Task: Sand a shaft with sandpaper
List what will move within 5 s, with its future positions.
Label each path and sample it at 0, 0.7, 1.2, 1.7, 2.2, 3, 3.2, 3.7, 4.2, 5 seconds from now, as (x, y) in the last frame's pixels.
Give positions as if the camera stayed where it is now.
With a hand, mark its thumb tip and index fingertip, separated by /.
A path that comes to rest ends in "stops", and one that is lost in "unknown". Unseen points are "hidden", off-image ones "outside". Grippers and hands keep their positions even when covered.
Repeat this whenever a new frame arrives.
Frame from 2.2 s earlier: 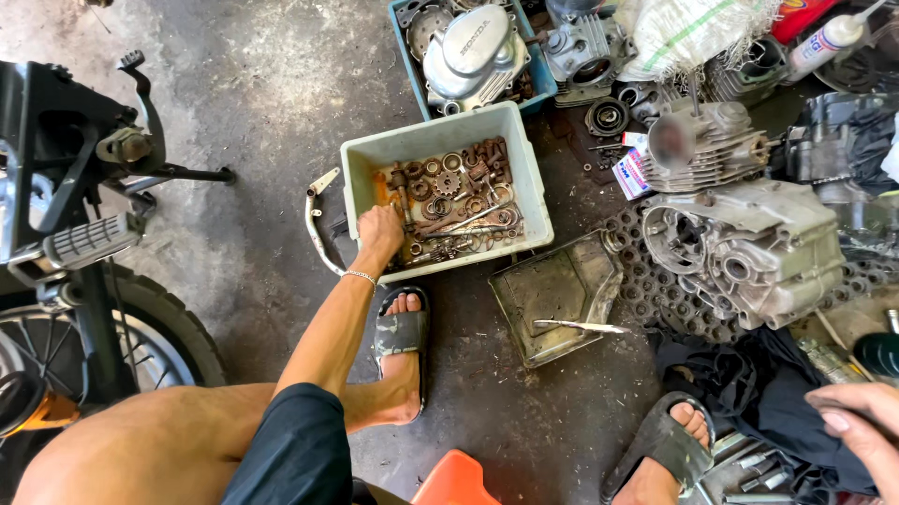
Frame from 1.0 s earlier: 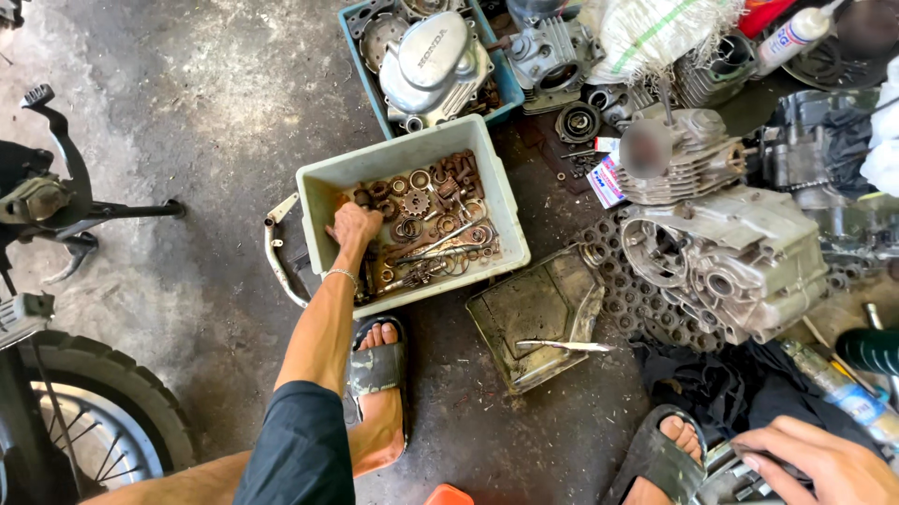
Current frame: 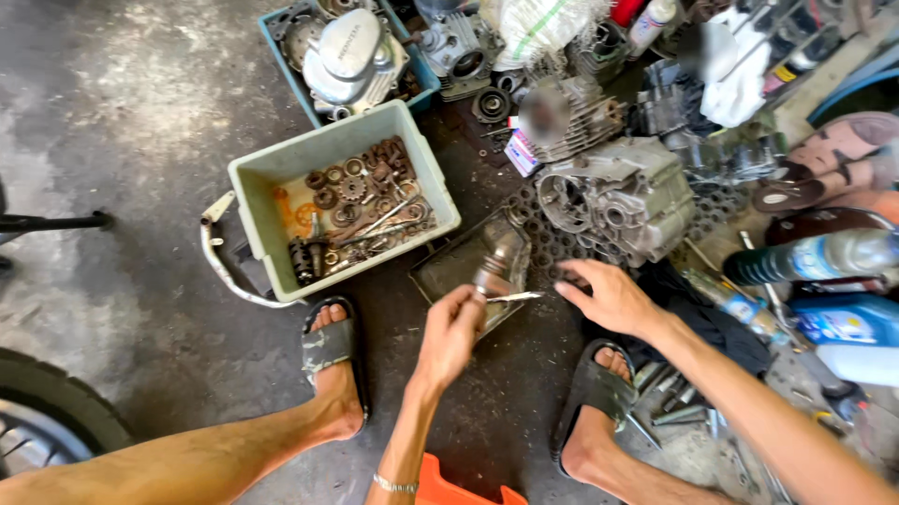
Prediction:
steel shaft with splined collar: (492, 274) (637, 329) (651, 296) (645, 316) (629, 319) (643, 317) (625, 305) (599, 294) (569, 328) (553, 321)
left hand: (478, 295)/(490, 308) (612, 365)/(604, 326) (495, 296)/(582, 306) (500, 288)/(549, 293) (411, 272)/(420, 276) (286, 201)/(273, 192) (302, 168)/(301, 173) (591, 334)/(596, 330) (563, 382)/(567, 349) (556, 360)/(560, 342)
right hand: (566, 289)/(564, 268) (675, 354)/(657, 296) (718, 321)/(698, 279) (694, 324)/(695, 301) (654, 335)/(667, 313) (656, 324)/(665, 313) (653, 307)/(656, 295) (627, 283)/(619, 281) (592, 336)/(594, 324) (569, 351)/(564, 323)

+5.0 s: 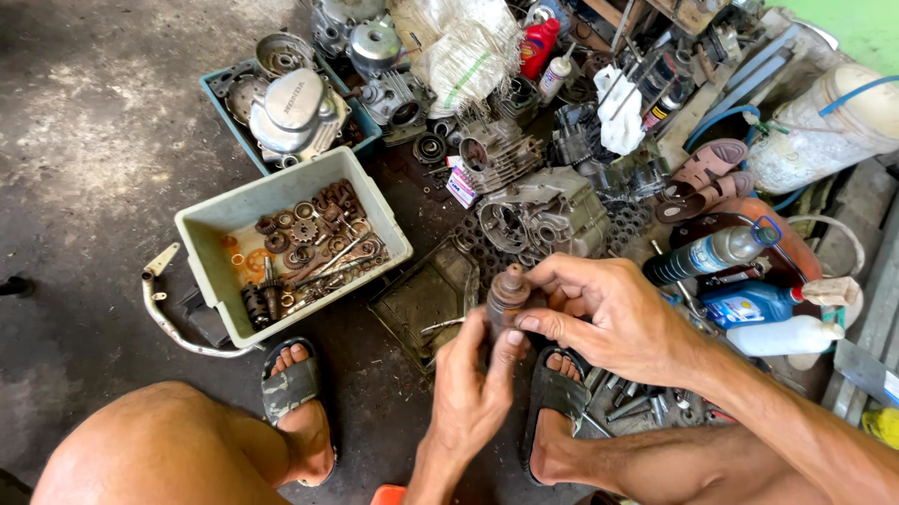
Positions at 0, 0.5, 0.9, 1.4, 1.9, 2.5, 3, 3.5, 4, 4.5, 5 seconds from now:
steel shaft with splined collar: (506, 302) (432, 290) (370, 300) (379, 294) (392, 314) (436, 324) (467, 212) (454, 209) (392, 178) (386, 255) (392, 278)
dark piece of sandpaper: hidden hidden (550, 277) (550, 277) (546, 278) (560, 316) hidden (456, 224) (282, 270) (194, 347) (273, 338)
left hand: (512, 333)/(513, 322) (437, 319)/(443, 299) (353, 305)/(383, 303) (363, 295)/(389, 307) (356, 309)/(394, 311) (471, 291)/(470, 331) (503, 50)/(502, 139) (443, 70)/(460, 123) (363, 49)/(405, 121) (401, 123)/(398, 200) (397, 153)/(391, 221)
right hand: (521, 322)/(515, 303) (558, 325)/(561, 308) (553, 303)/(557, 299) (542, 293)/(544, 288) (541, 296)/(545, 292) (507, 282)/(499, 277) (534, 255)/(482, 226) (461, 206)/(432, 195) (415, 186)/(402, 218) (396, 284)/(373, 294) (404, 295)/(383, 293)

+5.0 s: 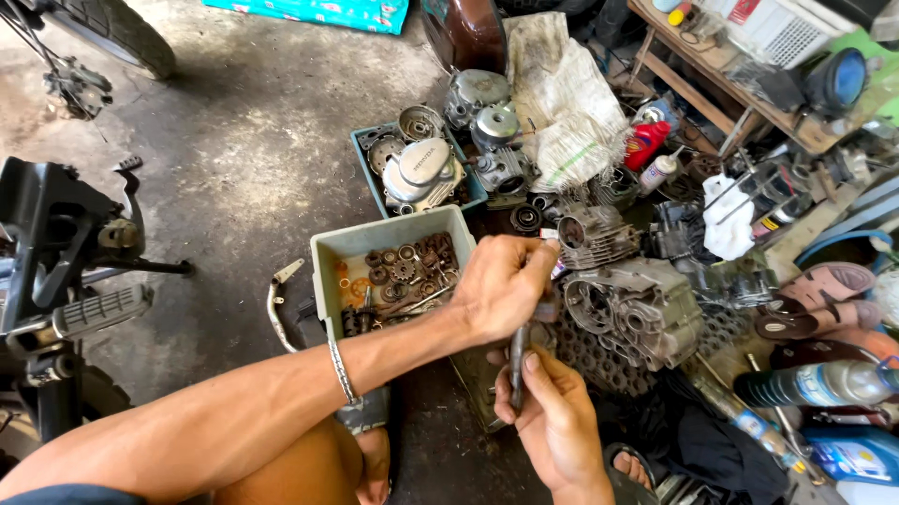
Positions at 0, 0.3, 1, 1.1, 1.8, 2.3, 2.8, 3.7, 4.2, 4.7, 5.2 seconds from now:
steel shaft with splined collar: (521, 337) (512, 308) (514, 316) (534, 311) (514, 318) (517, 353) (501, 334) (517, 337) (528, 339) (507, 330) (504, 321)
dark piece of sandpaper: (514, 368) (521, 370) (535, 372) (538, 353) (534, 364) (521, 347) (518, 386) (534, 368) (533, 373) (526, 380) (525, 385)
left hand: (552, 239)/(535, 290) (529, 212)/(519, 266) (523, 210)/(510, 265) (529, 217)/(515, 273) (519, 220)/(513, 270) (535, 227)/(529, 288) (501, 221)/(492, 268) (555, 245)/(526, 286) (530, 245)/(512, 298) (496, 230)/(493, 283) (495, 218)/(489, 272)
right hand: (524, 353)/(504, 347) (521, 355)/(511, 324) (511, 343)/(525, 328) (515, 336)/(529, 323) (512, 354)/(525, 337) (523, 346)/(518, 344) (493, 356)/(506, 340) (517, 367)/(517, 347) (509, 365)/(520, 356) (509, 355)/(522, 339) (503, 353)/(516, 342)

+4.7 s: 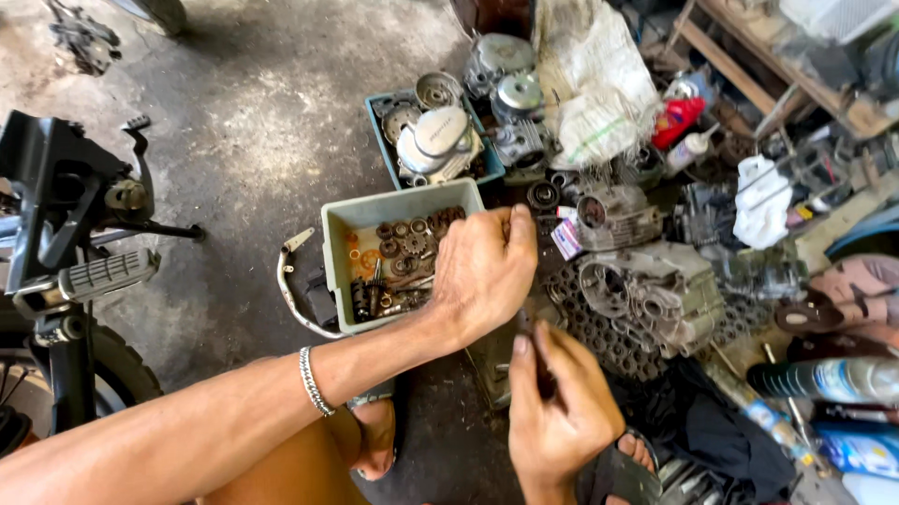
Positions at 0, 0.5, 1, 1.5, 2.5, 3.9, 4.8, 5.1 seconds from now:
steel shaft with splined collar: (527, 317) (524, 307) (524, 304) (527, 313) (513, 302) (524, 318) stops
dark piece of sandpaper: (544, 370) (543, 375) (544, 362) (538, 351) (535, 372) (543, 338) (553, 345) (540, 356)
left hand: (520, 210)/(514, 266) (520, 196)/(510, 254) (516, 207)/(503, 260) (518, 218)/(511, 269) (503, 209)/(494, 256) (520, 221)/(515, 270) (515, 217)/(512, 268) (516, 217)/(507, 269)

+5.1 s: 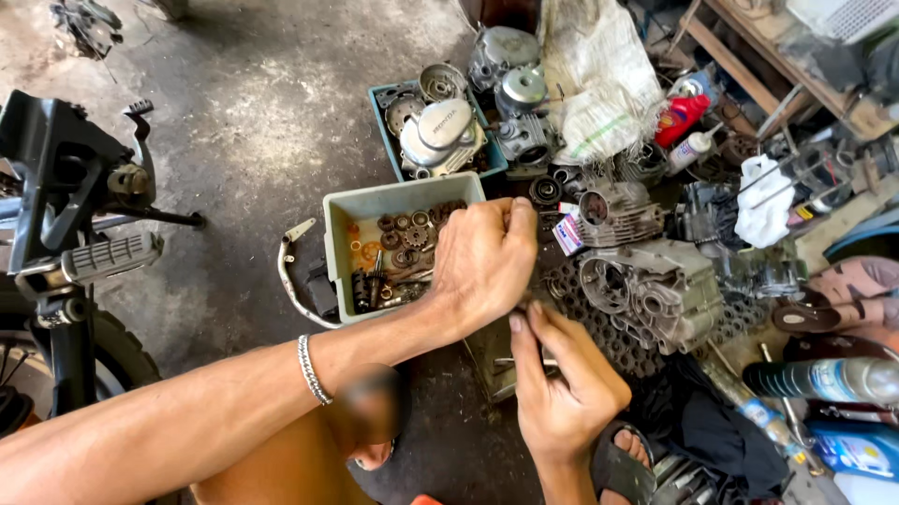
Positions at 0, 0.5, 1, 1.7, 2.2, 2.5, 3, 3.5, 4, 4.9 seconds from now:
steel shaft with splined collar: (527, 300) (514, 299) (510, 299) (521, 343) (523, 354) (523, 367) (540, 358) (532, 356) (522, 360) (536, 364)
dark piece of sandpaper: (542, 344) (532, 368) (534, 353) (509, 375) (510, 370) (507, 376) (535, 387) (517, 382) (512, 382) (521, 381)
left hand: (519, 206)/(510, 257) (514, 196)/(504, 248) (513, 204)/(502, 253) (550, 238)/(531, 290) (555, 257)/(529, 302) (572, 266)/(538, 311) (587, 276)/(557, 323) (575, 274)/(543, 318) (569, 265)/(539, 305) (569, 252)/(541, 301)
right hand: (518, 326)/(529, 315) (505, 328)/(517, 322) (508, 333)/(521, 320) (536, 365)/(520, 347) (536, 359)/(514, 337) (543, 357)/(509, 366) (549, 373)/(511, 377) (534, 370)/(505, 384) (512, 354)/(500, 367) (550, 364)/(517, 350)

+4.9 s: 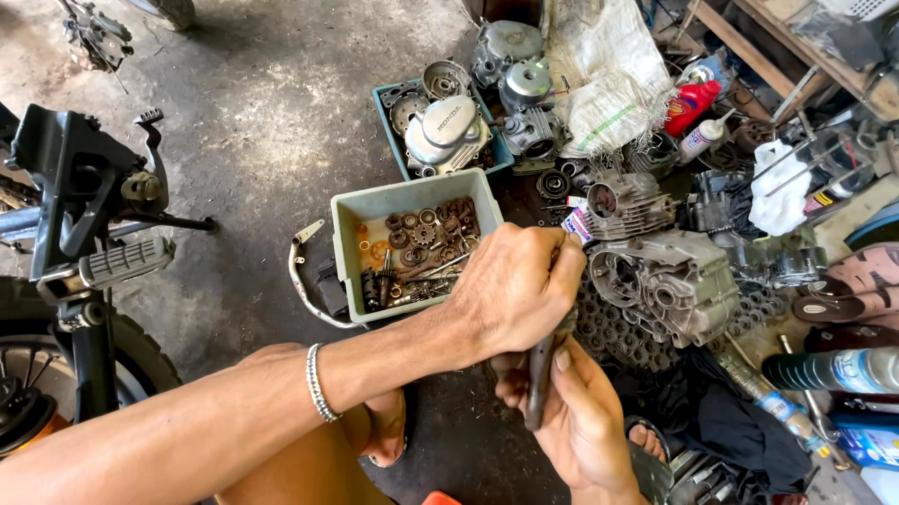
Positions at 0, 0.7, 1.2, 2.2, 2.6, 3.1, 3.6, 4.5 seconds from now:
steel shaft with splined collar: (542, 353) (561, 316) (561, 311) (529, 297) (560, 284) (578, 284) (591, 291) (623, 269)
dark piece of sandpaper: (528, 372) (572, 365) (570, 355) (547, 299) (587, 293) (611, 293) (647, 306) (657, 283)
left hand: (573, 240)/(545, 289) (542, 208)/(547, 264) (555, 198)/(549, 256) (500, 312)/(496, 298) (549, 305)/(523, 294) (571, 310)/(550, 307) (573, 299)/(563, 296) (607, 287)/(596, 281)
right hand: (557, 354)/(524, 340) (548, 324)/(565, 328) (548, 326)/(566, 323) (549, 313)/(555, 298) (588, 316)/(586, 298) (608, 316)/(604, 310) (624, 290)/(615, 290) (663, 307)/(660, 257)

